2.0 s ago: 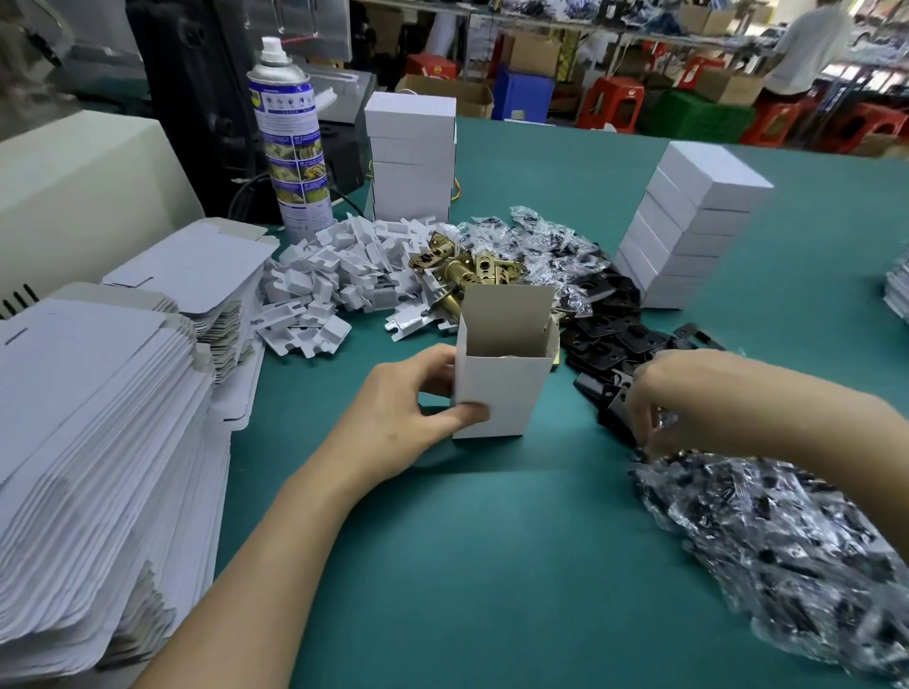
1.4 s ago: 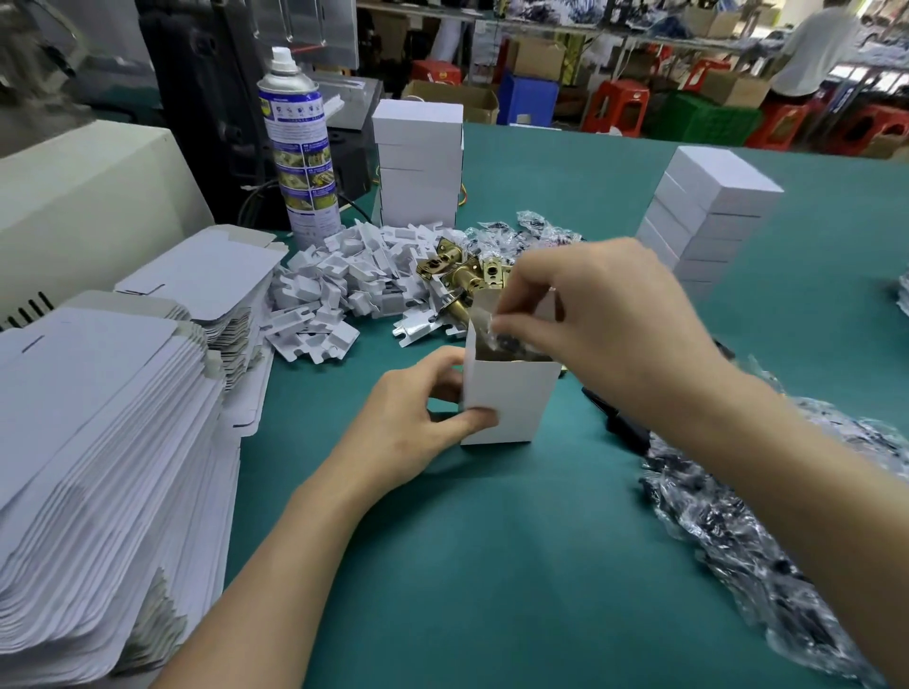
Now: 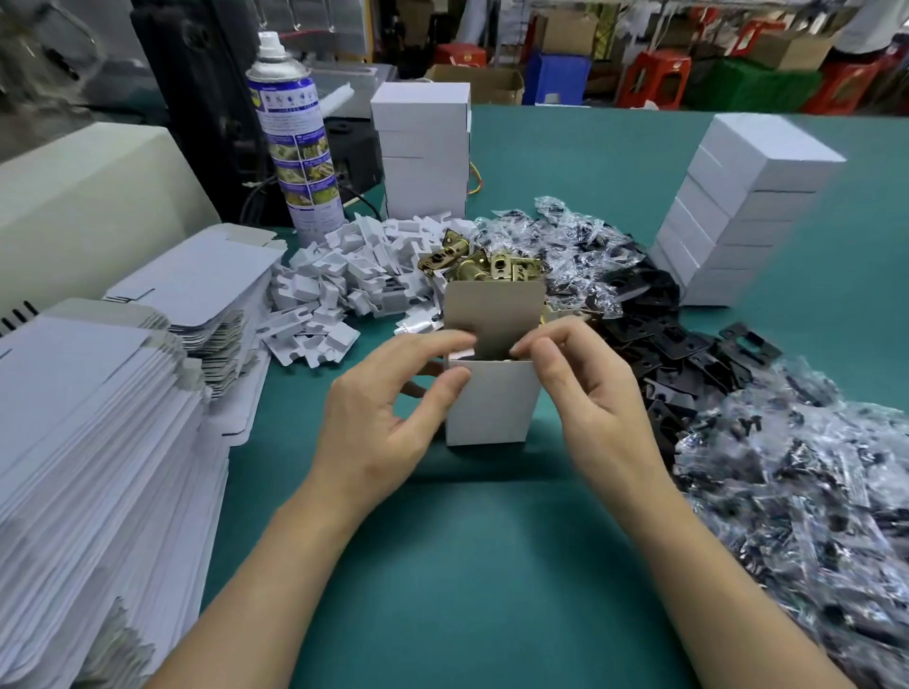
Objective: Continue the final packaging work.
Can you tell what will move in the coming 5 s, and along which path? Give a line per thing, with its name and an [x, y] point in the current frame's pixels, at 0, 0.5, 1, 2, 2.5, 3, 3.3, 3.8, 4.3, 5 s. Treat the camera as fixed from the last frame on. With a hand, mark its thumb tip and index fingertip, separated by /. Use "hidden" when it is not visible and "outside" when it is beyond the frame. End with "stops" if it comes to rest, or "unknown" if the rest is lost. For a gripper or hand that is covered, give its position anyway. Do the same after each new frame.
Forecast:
small white cardboard box: [491, 384] [495, 391] [492, 390] [490, 391] [461, 362] [446, 41] [414, 60] [417, 76] stops
white folding cardboard box: [196, 274] [196, 274] [196, 274] [196, 274] [196, 274] [196, 274] [196, 274] [196, 274] [196, 274] [241, 112]
left hand: [457, 366]/[473, 336] [456, 359]/[445, 298] [469, 365]/[474, 346] [464, 375]/[478, 344] [411, 333]/[409, 310] [382, 322]/[400, 303] [423, 338]/[436, 321] [433, 342]/[441, 323] [444, 354]/[452, 345] [397, 345]/[403, 333]
right hand: [533, 338]/[515, 358] [531, 356]/[525, 324] [523, 357]/[511, 341] [518, 369]/[502, 354] [431, 435]/[491, 323] [453, 75]/[478, 22] [426, 71]/[423, 37] [429, 88]/[429, 48] [259, 255]/[230, 224] [304, 118]/[304, 110]

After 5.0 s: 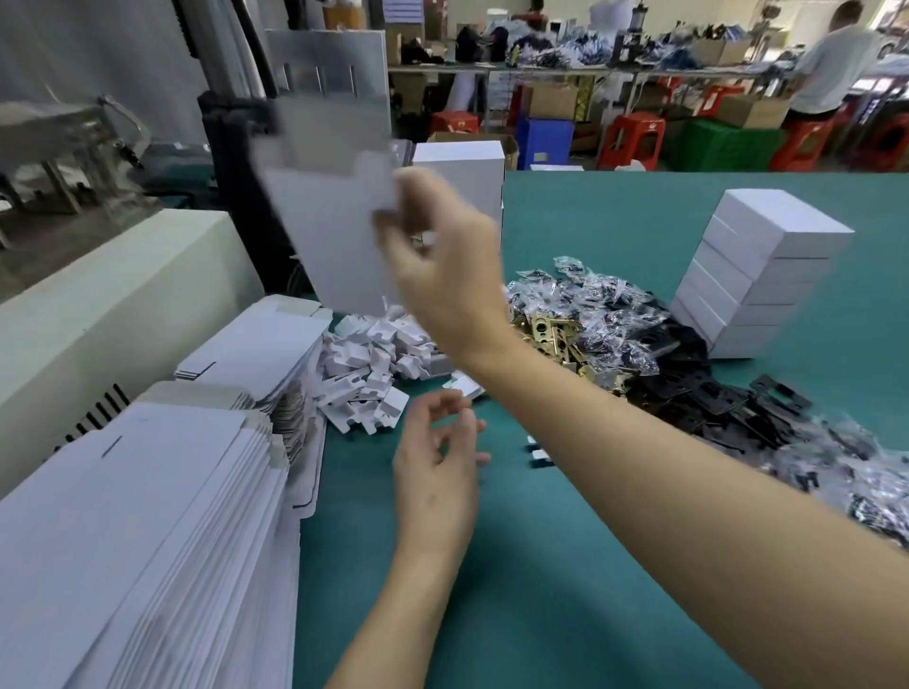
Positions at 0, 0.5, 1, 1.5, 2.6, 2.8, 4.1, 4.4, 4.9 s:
white folding cardboard box: [335, 213] [542, 436] [578, 491] [546, 483] [553, 438] [554, 435] [512, 523] [500, 536] [499, 533]
left hand: [459, 410]/[466, 400] [514, 410]/[542, 400] [579, 455]/[581, 398] [586, 465]/[578, 420] [527, 434]/[523, 427] [537, 428]/[514, 404] [518, 422]/[527, 426] [521, 430]/[532, 436] [509, 431]/[502, 437]
right hand: [393, 218]/[391, 210] [564, 403]/[583, 361] [575, 394]/[591, 401] [588, 394]/[603, 434] [585, 401]/[573, 418] [579, 395]/[578, 372] [561, 428]/[557, 387] [551, 462]/[527, 442] [548, 429]/[503, 421]

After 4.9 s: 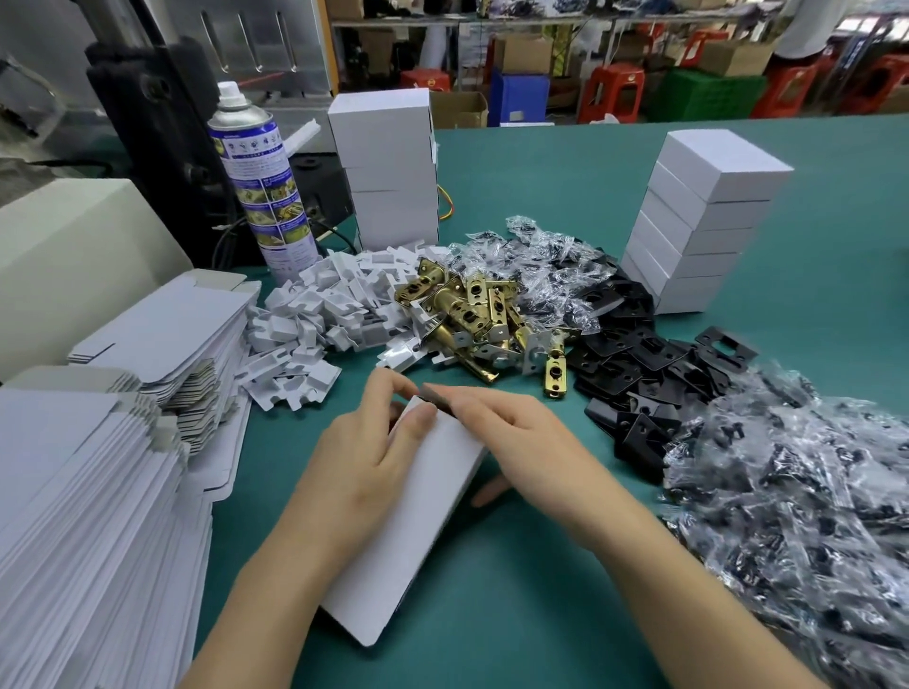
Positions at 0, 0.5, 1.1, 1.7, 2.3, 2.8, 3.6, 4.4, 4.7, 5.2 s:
white folding cardboard box: [409, 504] [451, 435] [447, 428] [449, 427] [454, 482] [490, 455] [486, 444] [486, 437] [485, 432] [482, 443]
brass door latch: hidden hidden hidden hidden hidden hidden hidden [510, 224] [520, 287] [462, 401]
left hand: [426, 400]/[419, 406] [484, 473]/[454, 362] [476, 461]/[437, 357] [474, 459]/[438, 359] [416, 388]/[435, 381] [440, 437]/[467, 374] [473, 488]/[485, 440] [472, 481]/[478, 432] stops
right hand: [457, 395]/[414, 389] [485, 395]/[464, 378] [482, 380]/[457, 352] [481, 388]/[450, 361] [477, 388]/[470, 392] [489, 390]/[496, 383] [475, 342]/[478, 304] [576, 147]/[562, 172] [578, 220]/[570, 232] [430, 364]/[444, 363]

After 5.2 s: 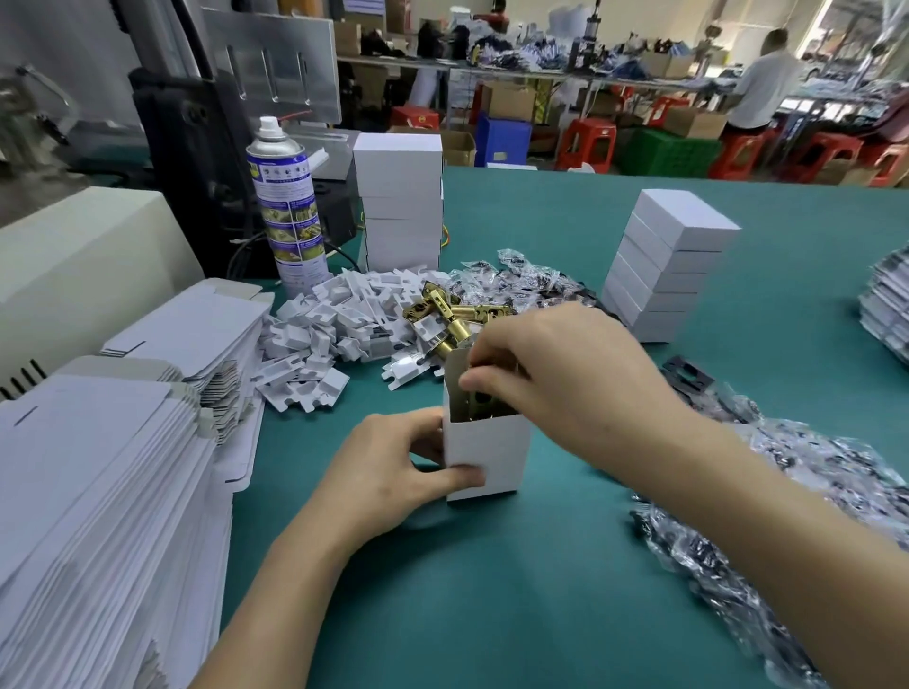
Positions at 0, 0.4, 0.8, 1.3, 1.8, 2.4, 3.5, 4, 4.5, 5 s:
white folding cardboard box: [486, 443] [476, 447] [493, 439] [493, 441] [494, 441] [511, 454] [495, 443] stops
brass door latch: [480, 399] hidden hidden hidden hidden [487, 472] hidden hidden hidden hidden
white plastic insert: [405, 369] [405, 369] [405, 369] [405, 369] [405, 369] [399, 374] [510, 398] hidden hidden hidden
left hand: [476, 477]/[481, 434] [479, 476]/[476, 451] [479, 480]/[487, 439] [481, 479]/[491, 432] [481, 481]/[491, 430] [479, 502]/[465, 460] [472, 484]/[481, 442] stops
right hand: [455, 367]/[464, 368] [463, 389]/[477, 401] [573, 293]/[592, 324] [590, 405]/[623, 397] [575, 367]/[565, 346] [408, 359]/[398, 350] [505, 394]/[504, 387] [542, 301]/[538, 285] [571, 392]/[588, 380] [577, 404]/[597, 392]

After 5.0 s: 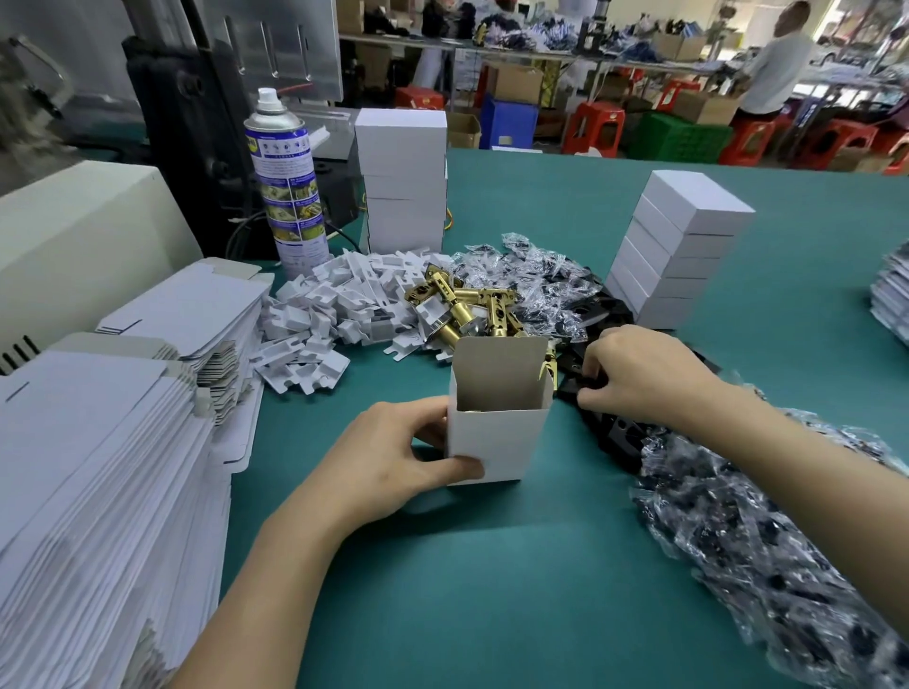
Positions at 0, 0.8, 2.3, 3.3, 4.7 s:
black strike plate: [574, 384] [599, 306] hidden hidden hidden
left hand: [474, 466]/[487, 424] [474, 467]/[489, 422] [478, 467]/[488, 423] [474, 467]/[491, 421] [492, 427]/[451, 336]
right hand: [581, 389]/[602, 378] [598, 304]/[608, 316] [496, 336]/[490, 329] [600, 342]/[609, 345] [530, 357]/[509, 372]

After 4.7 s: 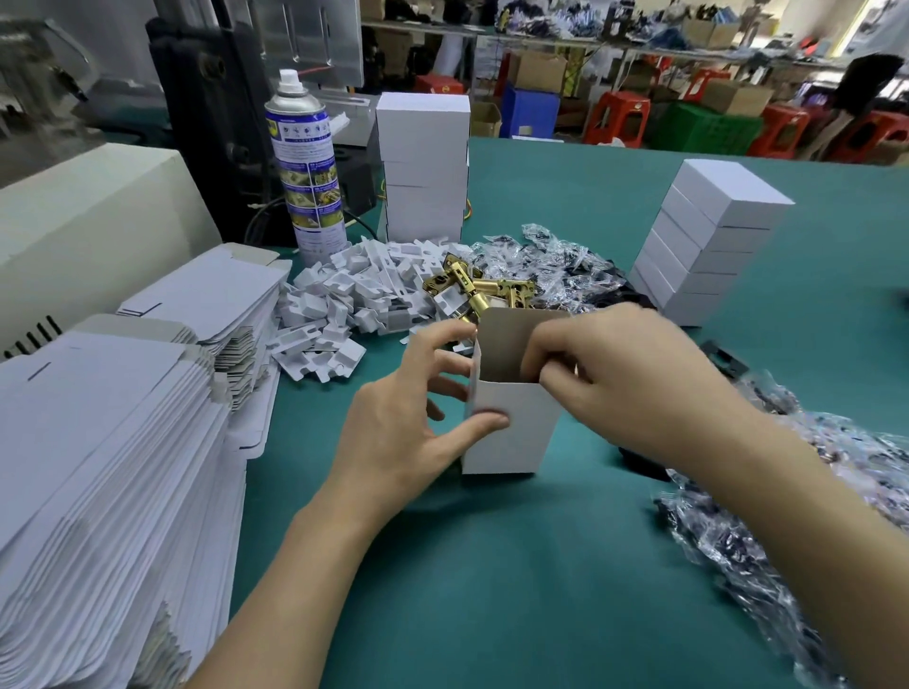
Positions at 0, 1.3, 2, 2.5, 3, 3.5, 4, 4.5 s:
left hand: [511, 422]/[471, 326] [480, 386]/[492, 364] [473, 402]/[506, 394] [504, 380]/[513, 364] [493, 383]/[507, 368] [493, 384]/[506, 376] [508, 401]/[505, 386] [509, 404]/[511, 382]
right hand: [553, 350]/[530, 366] [555, 390]/[565, 374] [563, 401]/[530, 390] [544, 377]/[511, 362] [541, 378]/[521, 368] [536, 385]/[521, 377] [528, 399]/[522, 382] [525, 394]/[523, 379]

